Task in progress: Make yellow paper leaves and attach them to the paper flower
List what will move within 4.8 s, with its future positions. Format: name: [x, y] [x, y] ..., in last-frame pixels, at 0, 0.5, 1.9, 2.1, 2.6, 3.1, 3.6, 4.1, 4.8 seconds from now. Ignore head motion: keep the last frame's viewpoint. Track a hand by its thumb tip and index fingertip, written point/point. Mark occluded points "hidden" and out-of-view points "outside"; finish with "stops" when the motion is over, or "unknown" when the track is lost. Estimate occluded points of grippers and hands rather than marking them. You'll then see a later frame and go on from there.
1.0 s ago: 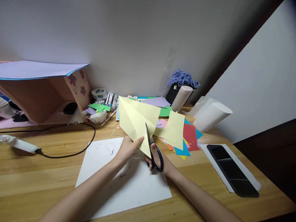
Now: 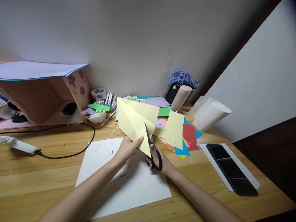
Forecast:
creased pale yellow paper sheet: [136, 123] [137, 124] [140, 126] [141, 126] [140, 126] [141, 115] [143, 116] stops
black-handled scissors: [152, 152] [153, 151] [155, 147] [155, 147] [156, 146] [155, 146] [158, 143] stops
left hand: [146, 137]/[144, 135] [148, 138]/[145, 136] [151, 140]/[148, 138] [151, 142]/[148, 138] [147, 139]/[147, 139] [140, 129]/[140, 130] stops
right hand: [149, 144]/[144, 153] [149, 144]/[147, 153] [151, 141]/[148, 151] [152, 140]/[148, 150] [153, 140]/[150, 148] [157, 140]/[149, 149] [162, 137]/[151, 146] stops

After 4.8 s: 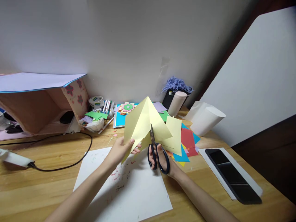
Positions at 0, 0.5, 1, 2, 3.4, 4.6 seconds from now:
left hand: [138, 139]/[139, 138] [138, 139]/[139, 138] [138, 138]/[139, 138] [139, 139]/[140, 139] [141, 141]/[142, 143] [140, 141]/[142, 142]

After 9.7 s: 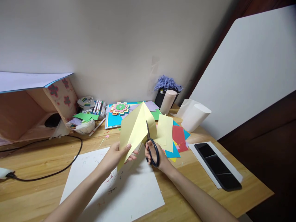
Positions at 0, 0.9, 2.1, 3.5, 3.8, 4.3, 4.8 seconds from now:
creased pale yellow paper sheet: [135, 130] [137, 130] [138, 132] [134, 138] stops

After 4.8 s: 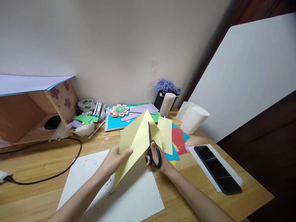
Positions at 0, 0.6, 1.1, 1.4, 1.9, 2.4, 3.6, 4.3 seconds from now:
creased pale yellow paper sheet: [134, 142] [135, 143] [135, 143] [135, 143] [136, 144] [136, 145] [137, 147] [138, 147]
left hand: [134, 149]/[135, 149] [136, 150]/[136, 150] [136, 151]/[137, 149] [136, 151]/[137, 149] [137, 152]/[137, 150] [136, 152]/[137, 150] [137, 155]/[137, 155] [138, 156]/[138, 156]

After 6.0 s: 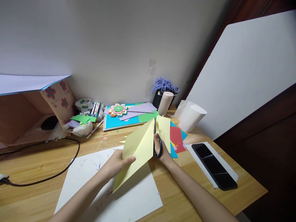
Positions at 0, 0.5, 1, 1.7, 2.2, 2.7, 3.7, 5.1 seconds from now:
creased pale yellow paper sheet: [137, 149] [137, 149] [134, 145] [123, 151] [117, 151] stops
left hand: [137, 158]/[138, 155] [137, 158]/[137, 155] [134, 152]/[135, 151] [108, 158]/[108, 150] unknown

